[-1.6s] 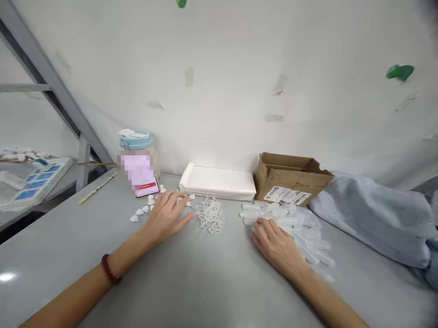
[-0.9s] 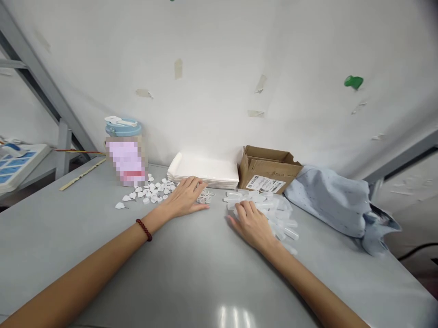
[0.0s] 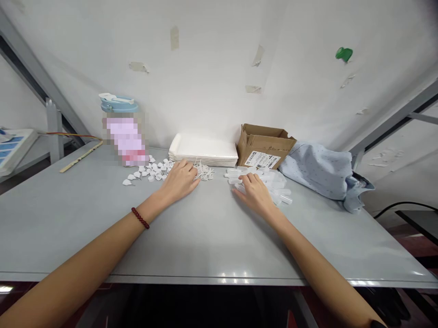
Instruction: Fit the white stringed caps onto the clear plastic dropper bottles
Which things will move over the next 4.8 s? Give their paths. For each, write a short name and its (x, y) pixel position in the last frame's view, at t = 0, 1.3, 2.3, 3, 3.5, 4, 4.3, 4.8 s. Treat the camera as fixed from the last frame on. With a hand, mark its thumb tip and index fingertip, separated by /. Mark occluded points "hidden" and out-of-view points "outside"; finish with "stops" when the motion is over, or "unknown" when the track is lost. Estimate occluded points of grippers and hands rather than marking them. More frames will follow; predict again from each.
clear plastic dropper bottle: hidden (225, 193) (222, 195) (223, 196) (228, 201) (226, 202) (223, 202) (216, 201)
white stringed cap: hidden (193, 164) (212, 192) (219, 191) (223, 191) (223, 190) (224, 189) (218, 188)
left hand: (199, 177)/(196, 178) (197, 167)/(195, 170) (211, 187)/(208, 195) (221, 195)/(219, 195) (221, 195)/(223, 198) (226, 209)/(225, 198) (219, 203)/(226, 195) (212, 206)/(220, 195)
right hand: (236, 187)/(238, 181) (226, 197)/(222, 192) (220, 200)/(214, 189) (220, 197)/(219, 194) (226, 187)/(223, 198) (226, 188)/(224, 198) (228, 186)/(223, 197) (219, 192)/(210, 196)

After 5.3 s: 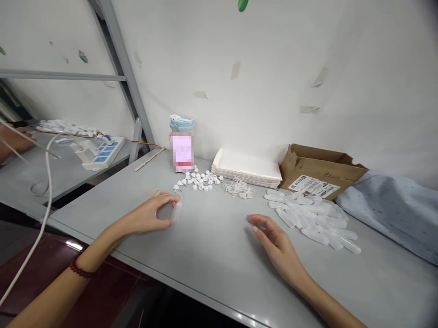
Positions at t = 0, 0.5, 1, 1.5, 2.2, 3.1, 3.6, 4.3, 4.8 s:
clear plastic dropper bottle: (176, 211) (173, 208) (174, 209) (174, 209) (175, 210) (176, 207) (171, 198) (167, 200) (167, 200)
left hand: (169, 221)/(181, 206) (167, 216)/(182, 200) (183, 187)/(185, 181) (193, 182)/(194, 177) (178, 220)/(183, 198) (177, 219)/(186, 202) (179, 203)/(178, 196) (190, 177)/(186, 170) (183, 190)/(179, 184)
right hand: (254, 227)/(249, 222) (255, 226)/(251, 218) (256, 225)/(251, 219) (257, 225)/(251, 219) (258, 223)/(252, 220) (258, 224)/(254, 220) (255, 227)/(251, 222) (273, 215)/(270, 212) (289, 212)/(283, 207)

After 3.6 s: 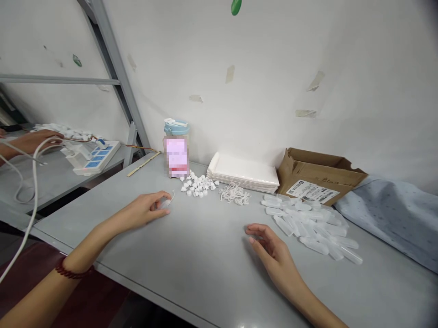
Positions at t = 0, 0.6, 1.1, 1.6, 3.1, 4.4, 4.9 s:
clear plastic dropper bottle: (164, 205) (176, 211) stops
white stringed cap: (171, 198) (185, 202) stops
left hand: (171, 210)/(172, 202) (183, 183)/(180, 175) (176, 196)/(173, 189) (175, 210)/(174, 207) (231, 196)/(232, 195) (234, 192)/(232, 193) (232, 186)/(230, 186)
right hand: (251, 236)/(247, 230) (270, 223)/(266, 219) (286, 220)/(280, 215) (276, 224)/(272, 219) (281, 222)/(275, 214) (275, 217)/(263, 209) (281, 222)/(277, 218)

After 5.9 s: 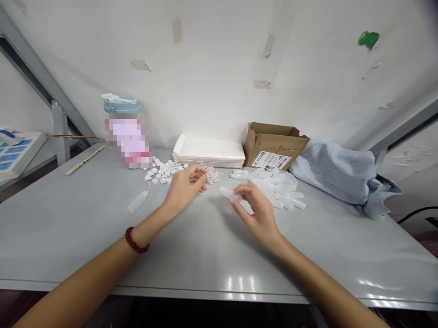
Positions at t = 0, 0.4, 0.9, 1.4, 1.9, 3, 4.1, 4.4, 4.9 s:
clear plastic dropper bottle: (229, 194) (231, 195) (231, 197) (231, 197) (230, 199) (228, 205) (150, 202) (147, 201) (146, 203)
white stringed cap: (207, 176) (223, 182) (227, 188) (227, 186) (228, 188) (229, 191) (156, 186) (154, 187) (154, 190)
left hand: (208, 177)/(207, 176) (221, 188)/(223, 186) (222, 191)/(230, 189) (225, 192)/(228, 191) (224, 193)/(230, 195) (225, 210)/(233, 195) (150, 212)/(156, 191) (144, 212)/(155, 191) (141, 214)/(154, 195)
right hand: (235, 200)/(234, 194) (233, 202)/(232, 196) (231, 205)/(233, 183) (230, 205)/(229, 190) (228, 202)/(225, 195) (231, 201)/(222, 195) (226, 202)/(221, 203) (225, 204)/(221, 205) (224, 204)/(222, 207)

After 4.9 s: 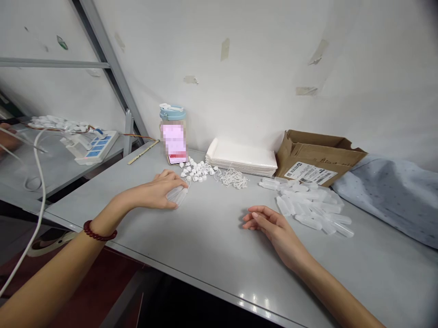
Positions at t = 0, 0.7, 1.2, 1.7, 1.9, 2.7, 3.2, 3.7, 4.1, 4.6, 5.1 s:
clear plastic dropper bottle: hidden hidden hidden hidden hidden hidden hidden hidden hidden (279, 205) (267, 205)
white stringed cap: hidden hidden hidden hidden hidden hidden hidden hidden hidden (217, 174) (236, 179)
left hand: (176, 204)/(187, 190) (171, 206)/(185, 188) (176, 214)/(189, 186) (177, 211)/(190, 191) (176, 208)/(188, 190) (175, 206)/(187, 186) (212, 175)/(213, 170) (211, 184)/(216, 187) (212, 180)/(214, 182) (216, 176)/(217, 180) (241, 185)/(240, 188)
right hand: (252, 211)/(248, 213) (253, 211)/(248, 212) (251, 211)/(247, 213) (254, 209)/(248, 213) (254, 208)/(248, 212) (253, 209)/(248, 212) (256, 208)/(252, 211) (279, 203)/(274, 198) (279, 206)/(274, 200) (279, 208)/(272, 201) (268, 209)/(265, 201)

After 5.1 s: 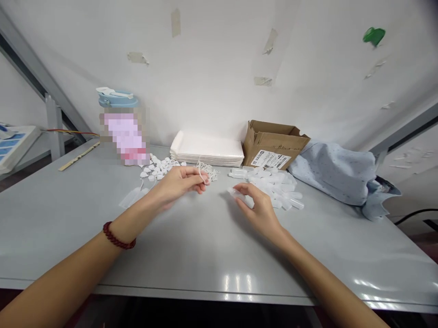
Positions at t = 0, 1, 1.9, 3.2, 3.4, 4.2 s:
clear plastic dropper bottle: (236, 194) (224, 202) (226, 205) (143, 199) (141, 199) (146, 200)
white stringed cap: (203, 173) (219, 191) (229, 190) (152, 186) (151, 186) (155, 189)
left hand: (209, 178)/(208, 182) (221, 193)/(221, 198) (226, 216)/(235, 200) (141, 208)/(152, 194) (140, 208)/(153, 193) (208, 180)/(209, 185)
right hand: (237, 198)/(234, 191) (225, 209)/(222, 195) (230, 202)/(227, 191) (233, 196)/(234, 182) (236, 192)/(238, 180) (250, 191)/(242, 184)

